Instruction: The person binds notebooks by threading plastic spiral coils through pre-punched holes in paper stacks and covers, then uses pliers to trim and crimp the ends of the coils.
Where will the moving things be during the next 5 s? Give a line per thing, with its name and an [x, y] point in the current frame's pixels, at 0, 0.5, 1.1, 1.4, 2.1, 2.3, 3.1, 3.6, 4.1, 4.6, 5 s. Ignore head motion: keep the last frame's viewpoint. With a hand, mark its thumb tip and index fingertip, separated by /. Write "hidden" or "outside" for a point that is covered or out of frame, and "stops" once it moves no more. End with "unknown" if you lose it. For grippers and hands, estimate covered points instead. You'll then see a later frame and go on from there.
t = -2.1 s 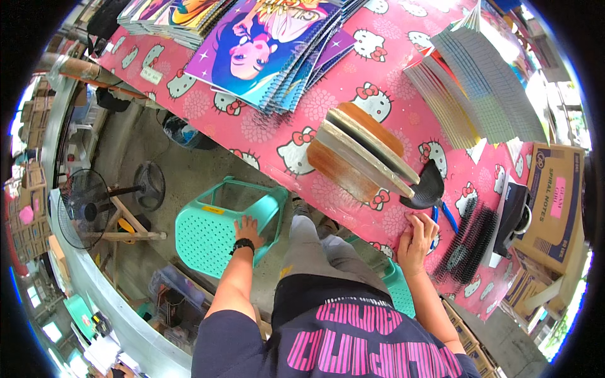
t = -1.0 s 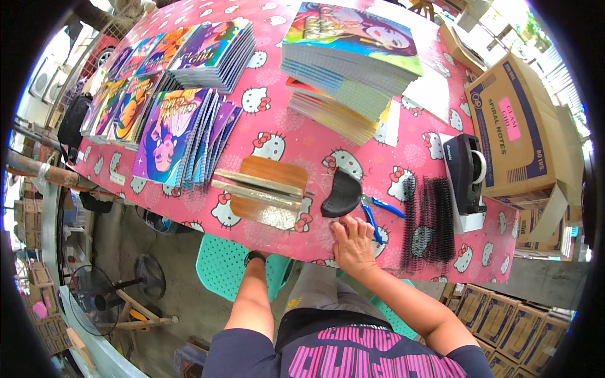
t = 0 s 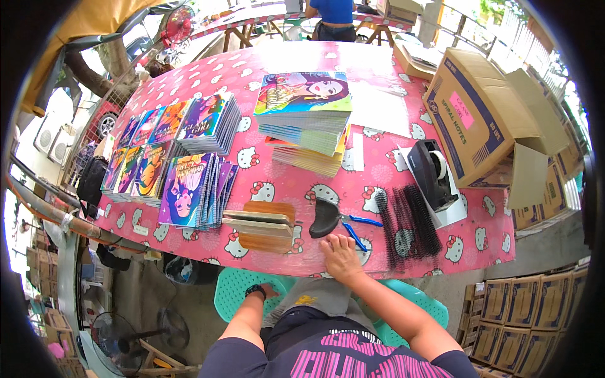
teal plastic stool: [250, 295] [241, 303] [219, 297] [217, 300] [214, 286] stops
wooden slotted binding stand: [264, 227] [264, 227] [264, 227] [264, 227] [264, 227] [265, 224] [283, 199] stops
left hand: [280, 294]/[270, 285] [243, 290]/[238, 276] [240, 286]/[237, 275] [242, 284]/[239, 275] [179, 261]/[181, 265] [162, 243]/[166, 249] [156, 211]/[170, 199] [153, 226]/[164, 214] [150, 217]/[163, 207] [154, 221]/[169, 207] [155, 210]/[172, 203]
right hand: [329, 255]/[323, 244] [331, 258]/[334, 239] [336, 258]/[348, 237] [337, 255]/[348, 235] [316, 238]/[324, 223] [250, 248]/[250, 240] [229, 147]/[221, 148] [224, 148]/[216, 160] [216, 149]/[213, 155] [223, 148]/[223, 153] [237, 172]/[242, 166]

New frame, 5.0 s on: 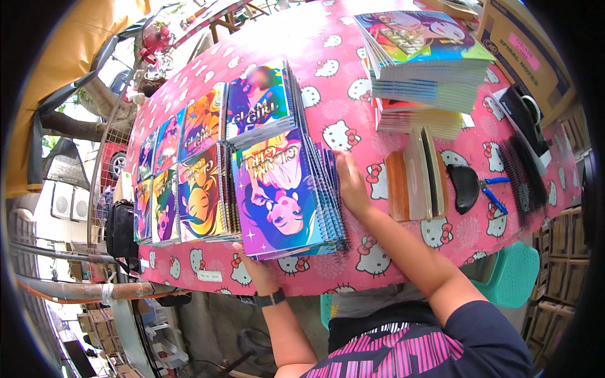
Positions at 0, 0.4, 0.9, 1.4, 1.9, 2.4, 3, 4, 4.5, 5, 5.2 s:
stack of purple-cover spiral notebooks: [284, 196] [287, 203] [285, 198] [299, 199] [293, 202] [289, 202] [287, 202] [287, 198] [289, 186] stops
left hand: [227, 246]/[246, 226] [235, 251]/[255, 231] [234, 204]/[268, 191] [239, 205]/[273, 185] [228, 213]/[267, 191] [244, 265]/[257, 233] [240, 257]/[257, 228] [238, 206]/[265, 191] [246, 252]/[258, 224] [237, 250]/[249, 222] [234, 253]/[247, 235]
right hand: [339, 156]/[334, 148] [336, 242]/[340, 200] [317, 185]/[330, 163] [339, 184]/[347, 160] [336, 208]/[343, 174] [327, 137]/[314, 143] [324, 136]/[319, 155] [334, 186]/[340, 164] [321, 128]/[309, 139] [321, 137]/[313, 138] [366, 189]/[381, 152]

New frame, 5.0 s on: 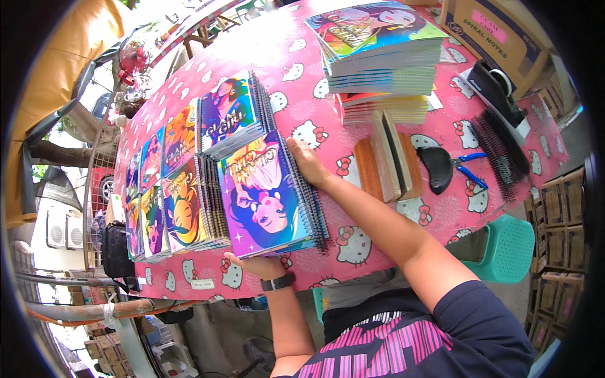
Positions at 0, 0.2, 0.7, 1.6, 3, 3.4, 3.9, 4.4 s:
wooden slotted binding stand: [389, 161] [389, 161] [399, 238] [451, 287] stops
black rubber pad: [436, 167] [436, 167] [434, 166] [441, 162] [429, 157] [431, 171] stops
green Glam Girl notebook: [374, 27] [374, 27] [374, 27] [434, 220] [398, 213] [399, 215] [412, 222] [418, 234]
black spiral coil: hidden hidden hidden hidden hidden [478, 146] [496, 169] [480, 237]
blue-handled pliers: [467, 165] [467, 165] [475, 158] hidden [424, 151] stops
left hand: [223, 256]/[232, 229] [221, 259]/[231, 241] [378, 242]/[381, 212] [363, 216]/[355, 192] [347, 198]/[350, 198] [346, 197]/[347, 186] [453, 232]/[451, 211] [447, 236]/[452, 229]
right hand: [287, 139]/[282, 142] [328, 180]/[336, 143] [428, 200]/[416, 171] [486, 192]/[486, 182] [420, 162]/[428, 140] [480, 149]/[485, 147] [506, 164]/[508, 146] [468, 238]/[468, 229]

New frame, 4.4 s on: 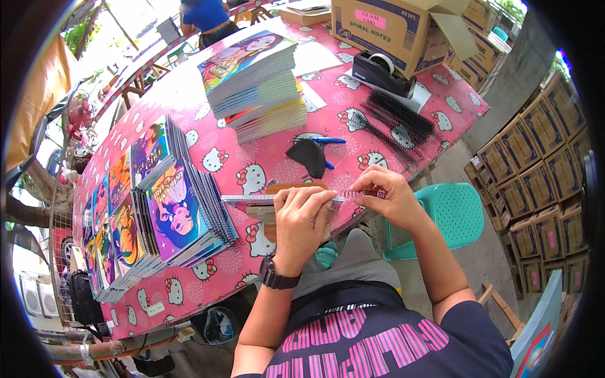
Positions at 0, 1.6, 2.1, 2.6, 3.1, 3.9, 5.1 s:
black rubber pad: [307, 156] [352, 172] [350, 179] [346, 188] [343, 193] [328, 163] [308, 171]
green Glam Girl notebook: [282, 199] [278, 201] [276, 202] [281, 202] [278, 202] [287, 200] [303, 201]
black spiral coil: [371, 195] [365, 206] [364, 214] [389, 220] [385, 230] [343, 207] [328, 195]
left hand: [330, 202]/[332, 194] [347, 211]/[343, 198] [337, 212]/[333, 196] [318, 212]/[305, 200] [320, 211]/[305, 202] [279, 203]/[229, 185] [271, 198]/[244, 180]
right hand: [357, 200]/[354, 191] [357, 194]/[354, 177] [348, 195]/[345, 173] [365, 194]/[350, 187] [358, 207]/[342, 196] [335, 176]/[325, 162] [318, 185]/[303, 179]

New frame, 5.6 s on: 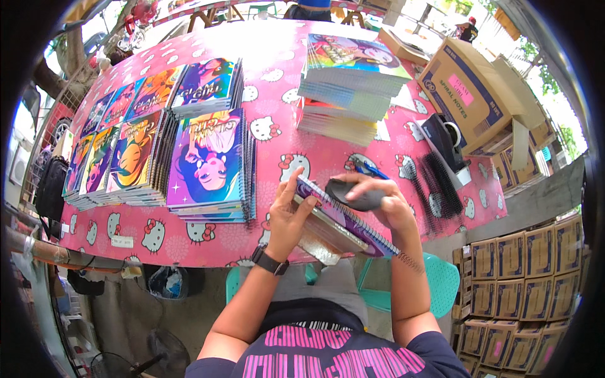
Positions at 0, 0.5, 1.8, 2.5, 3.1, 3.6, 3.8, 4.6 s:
black rubber pad: [354, 194] [333, 182] [340, 189] stops
green Glam Girl notebook: [345, 217] [345, 219] [337, 219] [202, 125] [204, 161] stops
green Glam Girl notebook: [355, 55] [355, 55] [355, 55] [355, 55] [351, 59] [352, 152] [371, 191] [320, 207]
black spiral coil: [359, 221] [355, 220] [352, 218] [156, 142] [169, 165] stops
left hand: [315, 198]/[298, 167] [313, 201]/[298, 171] [342, 221]/[334, 209] [171, 173]/[163, 173] [163, 194]/[162, 181] [297, 176]/[261, 137] [314, 192]/[304, 167] [283, 174]/[283, 171]
right hand: [381, 204]/[351, 196] [339, 195]/[328, 181] [348, 227]/[352, 203] [406, 164]/[403, 154] [389, 74]/[398, 76] [422, 189]/[437, 174] [389, 231]/[398, 214] [419, 197]/[425, 191]

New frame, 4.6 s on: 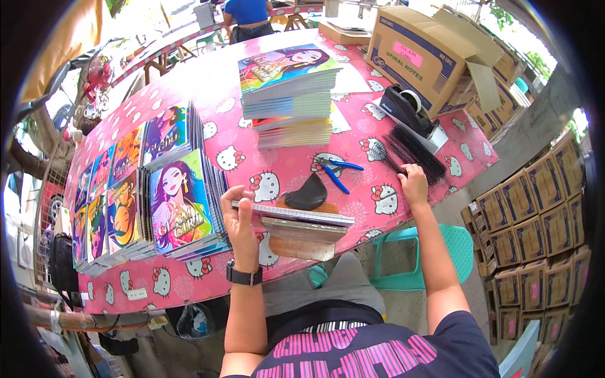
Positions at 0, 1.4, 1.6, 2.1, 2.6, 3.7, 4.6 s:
black rubber pad: [307, 194] [307, 194] [307, 194] [307, 194] [310, 195] [366, 221] [342, 224]
green Glam Girl notebook: [295, 214] [288, 217] [288, 217] [285, 216] [283, 214] [296, 219] [287, 224]
black spiral coil: [397, 168] [368, 224] [369, 227] [372, 231] [378, 240] [392, 241] [383, 238]
left hand: [246, 195]/[247, 193] [339, 228]/[341, 222] [339, 231]/[340, 225] [346, 236]/[348, 219] [348, 232]/[348, 222] [330, 231]/[319, 221] [336, 231]/[321, 194]
right hand: [398, 172]/[402, 165] [368, 225]/[357, 218] [366, 227]/[354, 220] [359, 220]/[350, 203] [314, 201]/[309, 181] [399, 222]/[359, 223] [386, 225]/[345, 219]

